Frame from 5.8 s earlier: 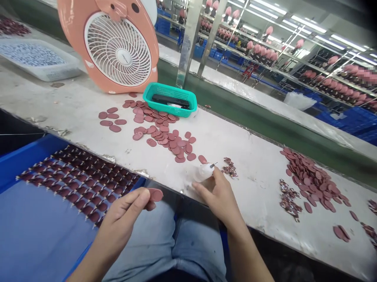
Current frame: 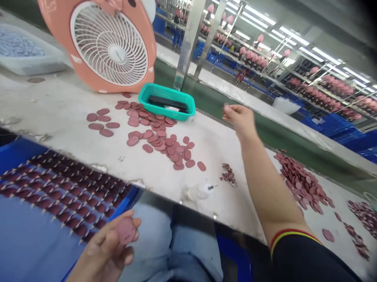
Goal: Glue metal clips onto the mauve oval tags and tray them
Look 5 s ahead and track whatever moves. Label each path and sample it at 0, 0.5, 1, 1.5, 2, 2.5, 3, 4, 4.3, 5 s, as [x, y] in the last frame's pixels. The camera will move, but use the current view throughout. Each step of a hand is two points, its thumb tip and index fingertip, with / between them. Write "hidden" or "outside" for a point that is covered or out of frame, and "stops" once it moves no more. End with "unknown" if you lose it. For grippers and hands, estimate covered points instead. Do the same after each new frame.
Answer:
mauve oval tag: hidden outside [158, 281] [155, 281] [156, 280] outside outside outside outside [122, 280]
metal clip with mauve strap: [226, 107] [178, 262] [167, 267] [163, 273] [162, 275] outside outside outside [145, 276] [128, 278]
right hand: [225, 108]/[223, 108] [173, 271]/[175, 256] [166, 270]/[163, 265] [163, 276]/[160, 276] [163, 278]/[163, 274] outside outside [158, 275]/[156, 272] outside/[156, 248] [146, 263]/[141, 257]

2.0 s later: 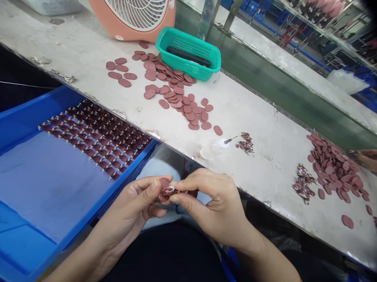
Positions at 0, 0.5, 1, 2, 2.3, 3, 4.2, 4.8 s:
mauve oval tag: [164, 190] [166, 202] [166, 210] [165, 186] [163, 186] [158, 181] [28, 136] [32, 130]
metal clip with mauve strap: [170, 190] [173, 216] [172, 234] [169, 189] [167, 185] [161, 182] [19, 133] [26, 126]
left hand: [166, 182]/[170, 181] [164, 200]/[169, 190] [162, 211]/[168, 195] [163, 178]/[171, 181] [161, 178]/[166, 179] [149, 168]/[166, 173] [30, 132]/[23, 135] [42, 130]/[27, 133]
right hand: [171, 196]/[171, 192] [174, 212]/[171, 213] [169, 218]/[165, 218] [167, 194]/[165, 191] [163, 198]/[166, 173] [157, 186]/[153, 181] [154, 177]/[148, 177] [167, 175]/[160, 174]

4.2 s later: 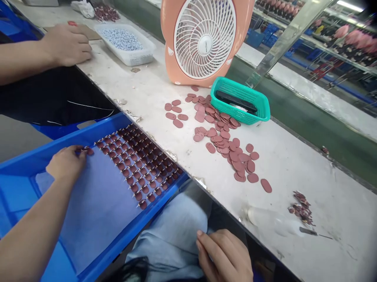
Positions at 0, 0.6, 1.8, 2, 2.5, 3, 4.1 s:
translucent glue bottle: [272, 222] [272, 222] [266, 257] [275, 278] outside hidden outside
mauve oval tag: [90, 151] [94, 147] [98, 150] stops
mauve oval tag: [178, 124] [178, 124] [217, 230] [224, 259] [204, 242] [213, 255] [217, 260]
metal clip with mauve strap: [85, 148] [91, 144] [95, 148] stops
left hand: [92, 148]/[85, 149] [101, 147]/[90, 148] [230, 247]/[222, 234] outside/[238, 263] [222, 265]/[218, 237] [232, 281]/[225, 247] outside/[232, 252]
right hand: [202, 238]/[197, 238] [215, 237]/[211, 237] [240, 268]/[245, 235] outside/[247, 253] outside/[297, 264] unknown

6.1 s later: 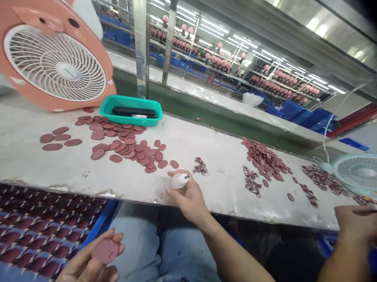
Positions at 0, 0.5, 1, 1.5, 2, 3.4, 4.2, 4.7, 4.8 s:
mauve oval tag: hidden hidden [99, 237] [118, 276] [128, 275] [132, 277] [124, 273] [119, 270] [118, 270]
metal clip with mauve strap: [199, 119] [206, 120] [210, 120] [108, 260] [108, 279] outside outside outside [103, 281]
right hand: [168, 193]/[169, 178] [203, 119]/[207, 118] [210, 109]/[207, 113] [145, 255]/[134, 241] [138, 278]/[133, 269] outside outside/[117, 265] [120, 281]/outside [118, 281]/outside

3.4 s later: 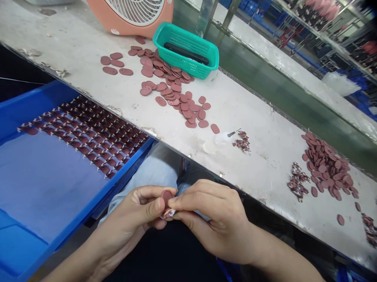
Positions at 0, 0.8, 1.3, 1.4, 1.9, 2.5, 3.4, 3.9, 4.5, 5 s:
translucent glue bottle: [216, 143] [216, 143] [216, 143] [216, 143] [216, 143] [216, 143] [216, 143] [211, 161] [192, 176] [228, 193]
mauve oval tag: [167, 201] [159, 195] [155, 190] [154, 190] [122, 173] [36, 138] hidden hidden [33, 118] [33, 118]
mauve oval tag: [145, 91] [145, 91] [145, 91] [145, 91] [145, 91] [145, 91] [145, 91] [158, 122] [170, 177] [154, 173]
metal clip with mauve strap: [169, 212] [160, 200] [152, 194] [151, 193] [119, 168] [24, 135] hidden hidden [28, 114] [28, 114]
left hand: [173, 197]/[173, 197] [163, 192]/[166, 194] [156, 193]/[165, 188] [155, 191]/[163, 186] [137, 178]/[125, 173] [35, 135]/[28, 139] unknown
right hand: [175, 214]/[169, 210] [165, 222]/[161, 187] [159, 199]/[157, 202] [158, 199]/[155, 199] [132, 176]/[131, 167] [137, 177]/[129, 173] [212, 157]/[243, 142] [195, 157]/[201, 157] [171, 179]/[179, 172] [223, 201]/[220, 176]

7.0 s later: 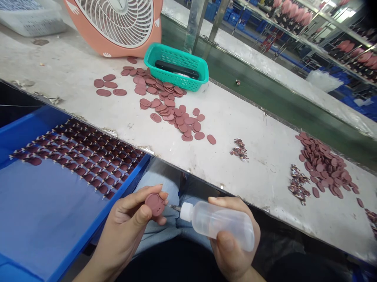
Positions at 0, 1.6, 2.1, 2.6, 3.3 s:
translucent glue bottle: [221, 222] [211, 151] stops
mauve oval tag: [154, 204] hidden hidden [156, 198] [164, 220]
metal clip with mauve strap: [237, 81] hidden hidden [245, 164] [175, 223]
right hand: [221, 234]/[212, 202] [252, 92]/[254, 88] [285, 94]/[288, 94] [252, 159]/[230, 150] [179, 222]/[174, 216]

